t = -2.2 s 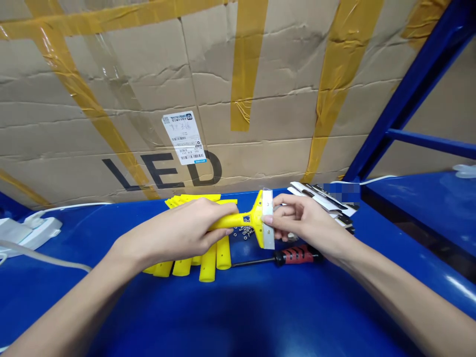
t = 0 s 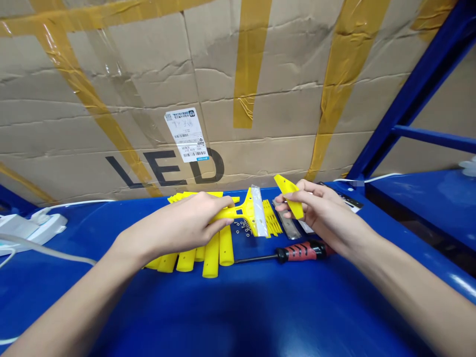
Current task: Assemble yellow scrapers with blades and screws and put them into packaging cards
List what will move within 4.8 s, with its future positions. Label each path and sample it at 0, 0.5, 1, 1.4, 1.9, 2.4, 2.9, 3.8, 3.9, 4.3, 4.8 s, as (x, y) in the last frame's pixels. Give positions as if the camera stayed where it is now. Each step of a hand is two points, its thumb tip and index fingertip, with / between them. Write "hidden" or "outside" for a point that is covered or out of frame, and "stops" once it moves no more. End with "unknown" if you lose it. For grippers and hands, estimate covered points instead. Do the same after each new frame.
yellow scraper handle: (227, 212) (230, 215) (236, 218) (233, 224) (234, 221) (222, 214) (192, 213) (198, 218) (193, 216) (195, 216) hidden
metal scraper blade: (259, 212) (260, 214) (272, 219) (268, 226) (271, 223) (255, 213) (227, 213) (231, 223) (227, 220) (229, 220) hidden
yellow clamp plate: (289, 195) (272, 208) (264, 219) (259, 226) (263, 222) (248, 213) (221, 213) (225, 222) (220, 219) (221, 220) hidden
left hand: (232, 219)/(230, 216) (233, 221)/(234, 217) (242, 226)/(241, 224) (255, 223)/(231, 234) (246, 227)/(257, 217) (229, 217)/(245, 216) (204, 218)/(219, 214) (207, 225)/(225, 223) (203, 222)/(220, 221) (203, 223)/(221, 223) unknown
right hand: (280, 194)/(297, 199) (269, 212)/(273, 197) (260, 224)/(263, 219) (254, 234)/(266, 229) (258, 222)/(269, 223) (264, 211)/(265, 217) (258, 232)/(253, 237) (264, 237)/(262, 241) (266, 239)/(265, 244) (269, 240)/(269, 244) (260, 220)/(270, 232)

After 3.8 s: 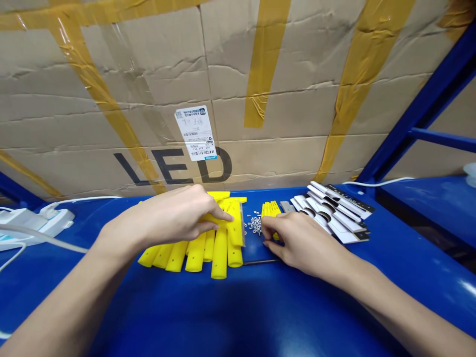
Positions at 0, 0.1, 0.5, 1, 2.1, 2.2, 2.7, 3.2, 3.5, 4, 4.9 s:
yellow scraper handle: (207, 218) (203, 215) (205, 216) hidden (210, 214) (201, 207) (198, 206) (199, 205) (199, 205) (200, 205) (203, 206)
metal scraper blade: (242, 224) (238, 220) (239, 221) hidden (247, 218) (238, 209) (235, 207) (235, 206) (236, 206) (236, 207) (239, 208)
yellow clamp plate: (235, 223) (230, 219) (232, 220) hidden (240, 217) (232, 208) (227, 206) (228, 206) (229, 206) (229, 206) (232, 208)
small metal nut: hidden hidden hidden (260, 223) (239, 204) (230, 197) (226, 195) (226, 194) (227, 194) (227, 194) (230, 197)
right hand: (273, 239)/(273, 243) (276, 241)/(275, 246) (279, 242)/(279, 247) (272, 222)/(283, 235) (275, 220)/(259, 214) (272, 220)/(260, 218) (254, 222)/(249, 227) (253, 219)/(247, 224) (252, 219)/(249, 225) (252, 225)/(250, 232) (257, 235)/(258, 243)

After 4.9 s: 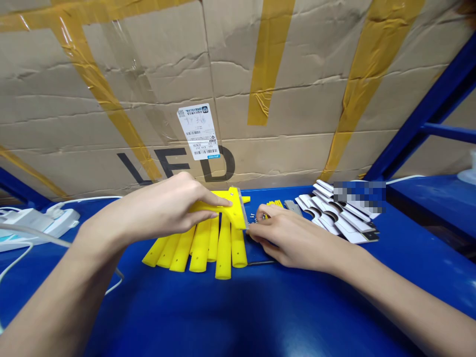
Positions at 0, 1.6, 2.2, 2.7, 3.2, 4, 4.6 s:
yellow scraper handle: (207, 206) (242, 217) (244, 215) (245, 214) (243, 217) (237, 222) (217, 254)
metal scraper blade: (243, 208) (281, 222) (284, 214) (285, 211) (281, 215) (281, 210) (253, 201)
yellow clamp plate: (236, 208) (271, 221) (275, 213) (276, 211) (273, 217) (272, 212) hidden
small metal nut: (234, 196) hidden (274, 197) (274, 195) hidden hidden hidden
small metal nut: (248, 230) (270, 232) (271, 222) (273, 222) hidden hidden hidden
right hand: (262, 235)/(263, 243) (269, 232)/(276, 192) (273, 222)/(270, 188) (274, 227)/(269, 193) (280, 230)/(267, 199) (285, 206)/(276, 198) (284, 233)/(275, 237)

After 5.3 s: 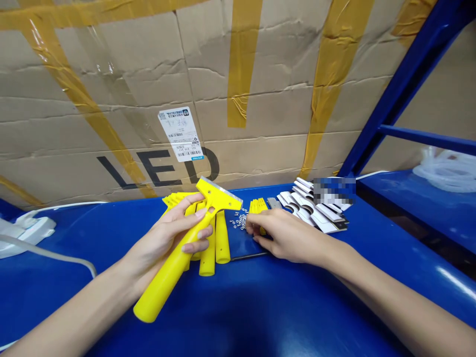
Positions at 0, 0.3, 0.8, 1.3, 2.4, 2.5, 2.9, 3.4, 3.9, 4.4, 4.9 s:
yellow scraper handle: (189, 241) (187, 240) (192, 244) (199, 248) (189, 238) (190, 238) (188, 238) (190, 242) (193, 242) (204, 257) (205, 261)
metal scraper blade: (222, 189) (219, 188) (225, 194) (232, 197) (219, 190) (219, 190) (218, 189) (222, 191) (224, 192) (241, 205) (246, 211)
small silver screw: hidden (246, 217) (254, 212) (241, 217) (226, 203) (226, 204) (226, 204) (229, 206) (232, 206) (248, 226) (252, 233)
small silver screw: hidden hidden hidden hidden hidden hidden hidden hidden (247, 208) (236, 212) (237, 217)
left hand: (209, 212)/(207, 197) (207, 212)/(203, 198) (213, 216)/(209, 203) (221, 222)/(220, 206) (210, 210)/(206, 197) (210, 211)/(205, 198) (209, 211)/(204, 198) (213, 214)/(208, 200) (214, 214)/(209, 201) (228, 228)/(226, 216) (233, 232)/(230, 221)
right hand: (259, 235)/(252, 238) (263, 232)/(250, 228) (252, 216)/(258, 208) (238, 222)/(248, 207) (253, 216)/(253, 212) (256, 224)/(250, 225) (254, 230)/(244, 234) (261, 235)/(249, 235) (256, 217)/(244, 211) (238, 216)/(240, 202) (237, 218)/(238, 199)

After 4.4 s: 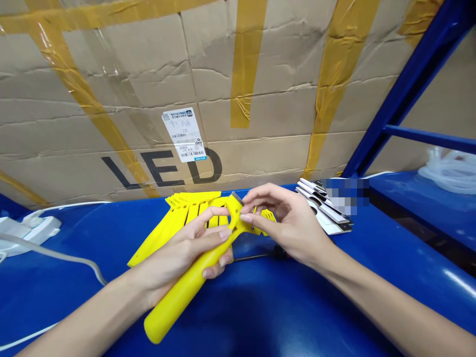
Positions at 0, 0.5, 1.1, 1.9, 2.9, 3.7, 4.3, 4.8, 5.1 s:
yellow scraper handle: (208, 258) (210, 262) (210, 264) (211, 265) (210, 263) (210, 262) (202, 255) (199, 247) (201, 248)
metal scraper blade: (245, 206) (250, 212) (251, 214) (253, 215) (251, 214) (252, 214) (239, 203) (232, 194) (229, 195)
small silver screw: (252, 227) (256, 234) (258, 236) (261, 239) (257, 238) (258, 237) (246, 222) (239, 210) (238, 208)
small silver screw: (240, 213) (241, 218) (242, 220) (246, 219) (242, 221) (242, 219) (229, 206) (221, 197) (220, 198)
red and black screwdriver: (280, 253) (280, 253) (280, 253) (280, 253) (280, 253) (280, 253) (280, 253) (292, 252) (286, 209)
left hand: (232, 229)/(230, 217) (238, 233)/(234, 222) (240, 236)/(235, 226) (240, 239)/(236, 227) (237, 237)/(236, 224) (237, 236)/(237, 222) (228, 224)/(223, 212) (222, 217)/(216, 204) (223, 217)/(216, 203)
right hand: (243, 217)/(244, 203) (242, 219)/(242, 200) (245, 219)/(244, 201) (248, 217)/(243, 200) (249, 219)/(242, 204) (240, 222)/(243, 191) (258, 210)/(262, 212) (308, 254)/(299, 250) (302, 206)/(293, 206)

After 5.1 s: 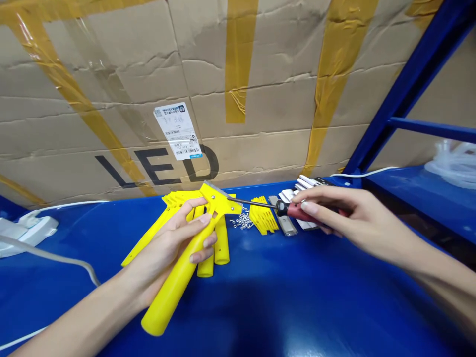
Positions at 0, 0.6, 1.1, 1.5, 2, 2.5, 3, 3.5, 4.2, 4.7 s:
yellow scraper handle: (193, 249) (186, 250) (185, 251) (185, 251) (196, 260) (200, 266) (199, 266) (200, 271) (198, 267) (201, 272)
metal scraper blade: (223, 193) (210, 191) (212, 190) (212, 190) (214, 194) (219, 196) (215, 198) (218, 200) (215, 198) (219, 200)
small silver screw: (232, 207) (220, 204) (223, 203) (222, 204) (223, 207) (228, 209) (224, 211) (226, 215) (223, 212) (227, 215)
small silver screw: (213, 196) (203, 196) (203, 194) (203, 194) (208, 199) (214, 201) (210, 203) (213, 206) (211, 204) (215, 206)
red and black screwdriver: (282, 208) (278, 204) (279, 205) (279, 205) (274, 204) (278, 206) (272, 206) (275, 210) (270, 206) (276, 207)
left hand: (216, 216)/(210, 202) (204, 212)/(201, 204) (204, 212)/(203, 204) (205, 212)/(203, 202) (218, 219)/(206, 209) (231, 221)/(207, 210) (229, 224)/(207, 213) stops
right hand: (299, 205)/(291, 204) (299, 207)/(303, 201) (300, 205)/(301, 200) (301, 205)/(301, 199) (311, 194)/(307, 186) (318, 186)/(316, 190) (310, 197)/(307, 186) (313, 190)/(311, 192) (308, 197)/(305, 182) (314, 187)/(316, 189)

